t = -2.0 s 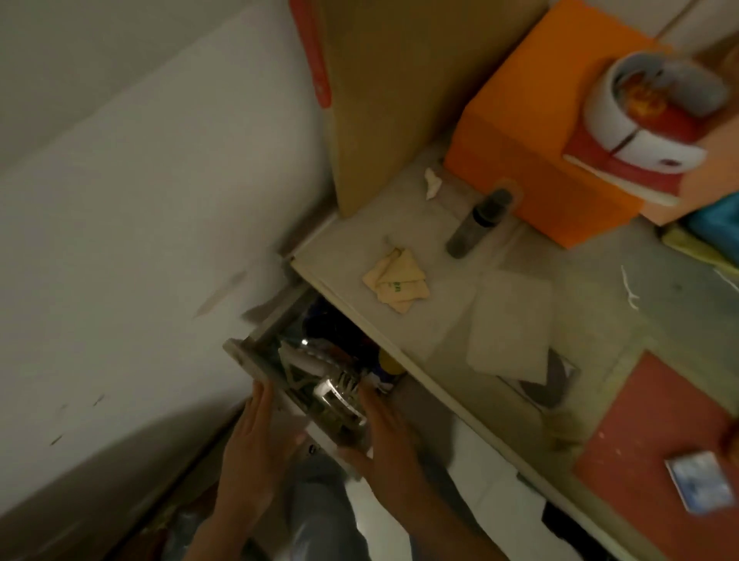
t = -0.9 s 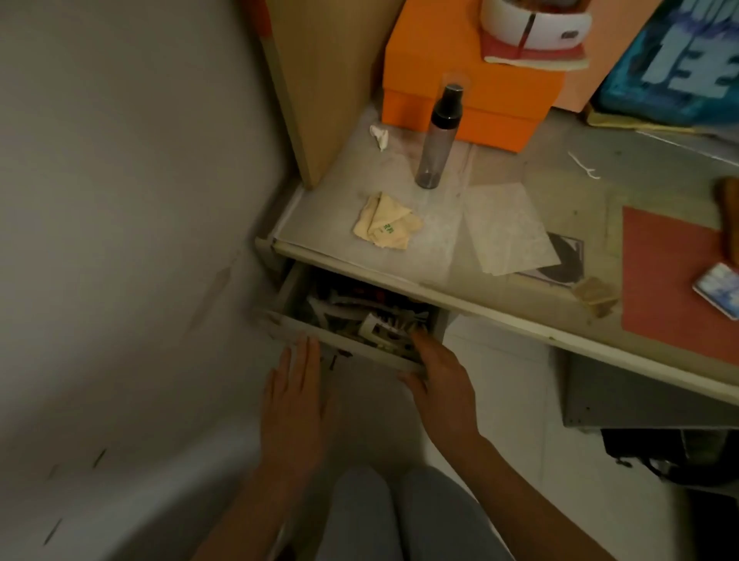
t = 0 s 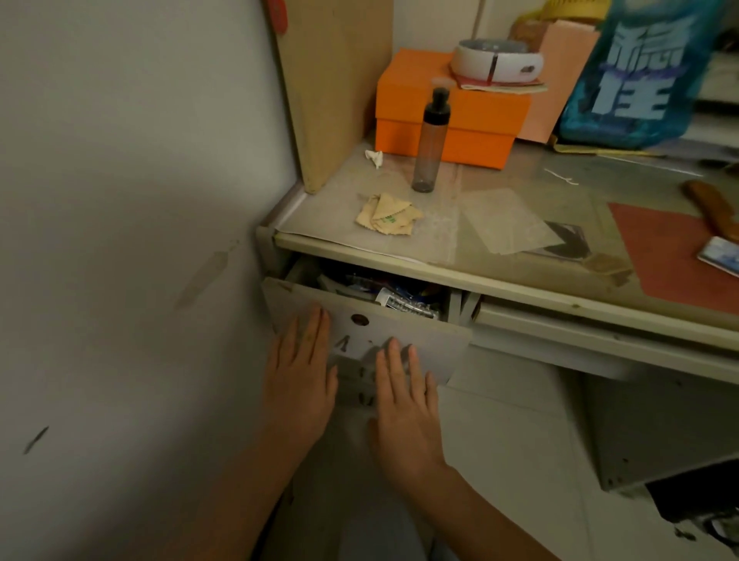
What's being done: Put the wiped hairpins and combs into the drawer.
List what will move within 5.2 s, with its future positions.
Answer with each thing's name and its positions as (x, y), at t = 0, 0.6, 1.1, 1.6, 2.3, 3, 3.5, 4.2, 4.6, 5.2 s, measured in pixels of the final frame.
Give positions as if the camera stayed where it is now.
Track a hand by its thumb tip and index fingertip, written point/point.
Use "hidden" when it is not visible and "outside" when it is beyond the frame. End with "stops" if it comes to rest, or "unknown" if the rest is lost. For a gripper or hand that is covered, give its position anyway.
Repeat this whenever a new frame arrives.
white drawer with round lock: (360, 330) (364, 312) (372, 301) (374, 295) stops
white drawer with metal handle and 3D booklet: (360, 375) (360, 375) (360, 375) (360, 375) (376, 336) (374, 336) (366, 342) (365, 353) (360, 374) (353, 396)
left hand: (333, 367)/(320, 318) (328, 392)/(325, 330) (343, 338)/(339, 290) (340, 359)/(336, 310) (370, 342)/(359, 342) (365, 348)/(358, 364) (349, 347)/(343, 364) (348, 351)/(341, 355) (335, 380)/(327, 392) (316, 414)/(315, 415)
right hand: (384, 445)/(388, 353) (373, 402)/(397, 321) (394, 360)/(404, 294) (399, 338)/(409, 281) (397, 380)/(409, 345) (406, 376)/(406, 342) (401, 375)/(415, 341) (397, 374)/(406, 374) (389, 401)/(395, 398) (382, 428)/(393, 427)

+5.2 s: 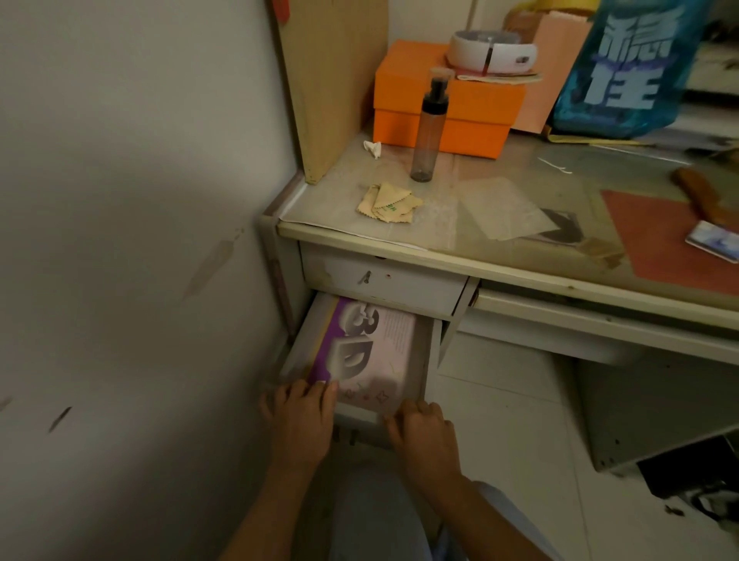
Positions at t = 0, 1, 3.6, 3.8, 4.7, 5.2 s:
brown wooden comb: (703, 196) (703, 196) (703, 196) (703, 196) (705, 196) (720, 183)
left hand: (322, 399)/(320, 400) (371, 337)/(354, 303) unknown
right hand: (386, 410)/(396, 410) (407, 347)/(416, 312) unknown

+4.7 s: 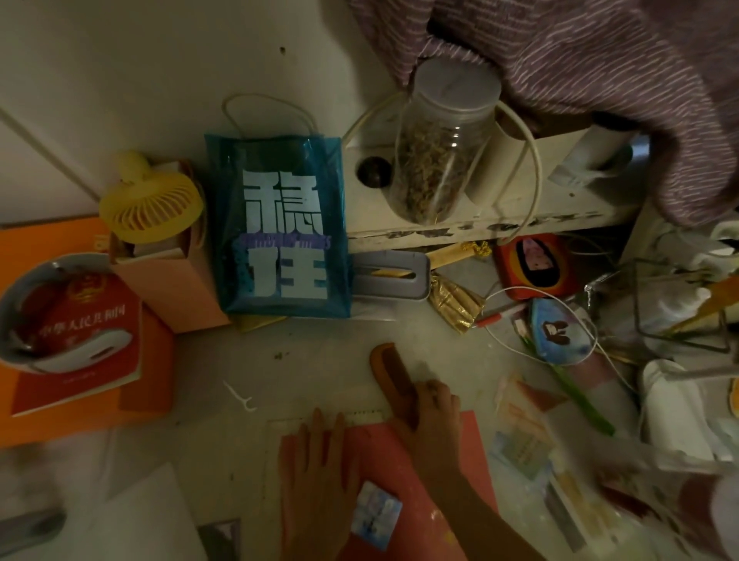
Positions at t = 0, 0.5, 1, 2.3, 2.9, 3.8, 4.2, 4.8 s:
brown wooden comb: (398, 387) (400, 389) (421, 409) (406, 459) outside outside outside outside
small blue and white hairpin box: (376, 515) (376, 515) (376, 510) (324, 484) outside outside outside outside
left hand: (346, 445)/(332, 403) (351, 461)/(337, 438) (391, 509)/(353, 492) (351, 505)/(310, 466) outside outside outside outside
right hand: (391, 432)/(410, 395) (403, 423)/(413, 387) (423, 445)/(437, 404) (411, 489)/(423, 463) outside outside outside outside

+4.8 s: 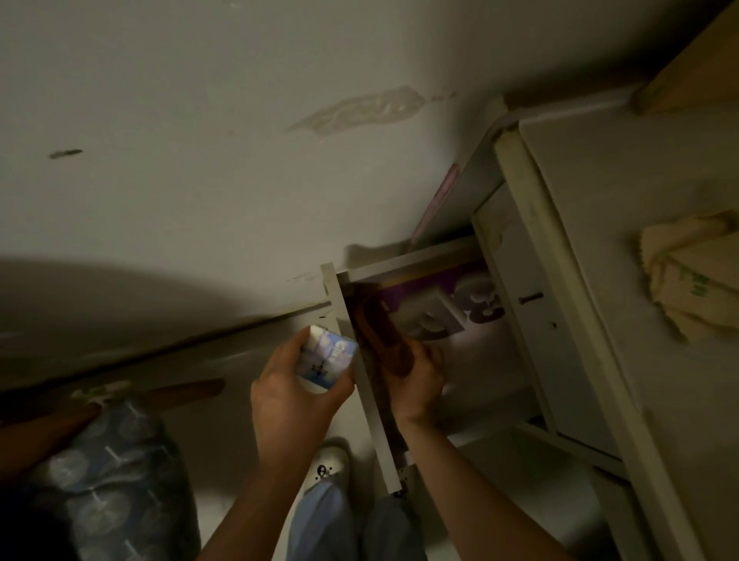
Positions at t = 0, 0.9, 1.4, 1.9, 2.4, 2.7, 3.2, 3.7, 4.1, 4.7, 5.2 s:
white drawer with metal handle and 3D booklet: (421, 359) (421, 359) (421, 359) (421, 359) (421, 359) (421, 359) (421, 359) (421, 359) (400, 350) (401, 350) (391, 354)
small blue and white hairpin box: (327, 357) (348, 361) (399, 377) (414, 368) (395, 374) stops
left hand: (350, 375)/(316, 329) (370, 382)/(342, 326) (427, 415)/(387, 322) (389, 441)/(358, 356) (391, 433)/(358, 351) (395, 425)/(355, 354) (399, 416)/(344, 358) (329, 435)/(353, 340) (277, 423)/(341, 351) (275, 384)/(342, 350) (280, 366)/(352, 346)
right hand: (388, 360)/(399, 340) (401, 340)/(397, 332) (415, 374)/(410, 345) (429, 366)/(429, 350) (407, 368)/(405, 357) (405, 370)/(409, 357) (405, 371)/(408, 350) (384, 411)/(424, 375) (360, 425)/(418, 405) (370, 424)/(411, 418) (374, 424)/(442, 444)

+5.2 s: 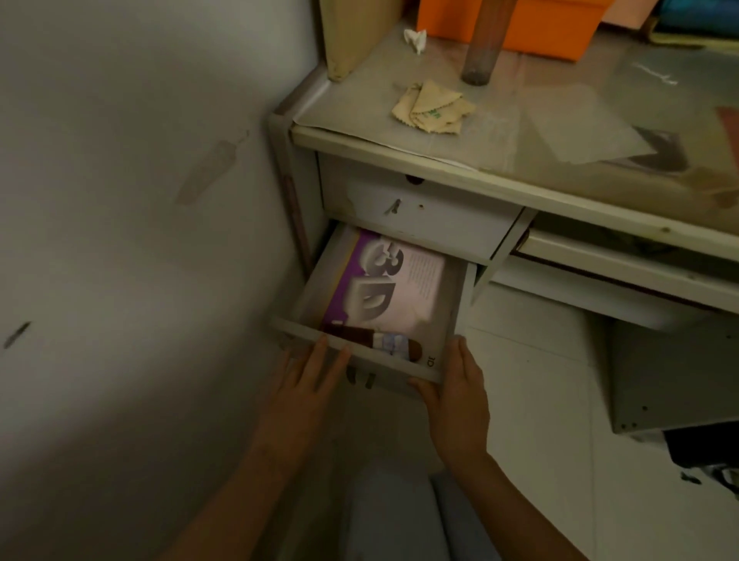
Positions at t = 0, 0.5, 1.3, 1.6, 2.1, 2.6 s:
white drawer with metal handle and 3D booklet: (372, 326) (377, 311) (387, 284) (389, 288) (393, 275) (403, 260)
left hand: (316, 431)/(345, 340) (314, 410)/(339, 326) (367, 326)/(351, 276) (359, 355)/(351, 291) (368, 315)/(362, 265) (378, 278)/(373, 235)
right hand: (412, 373)/(455, 334) (412, 357)/(451, 322) (415, 335)/(424, 321) (399, 348)/(418, 326) (404, 320)/(427, 300) (409, 297)/(434, 269)

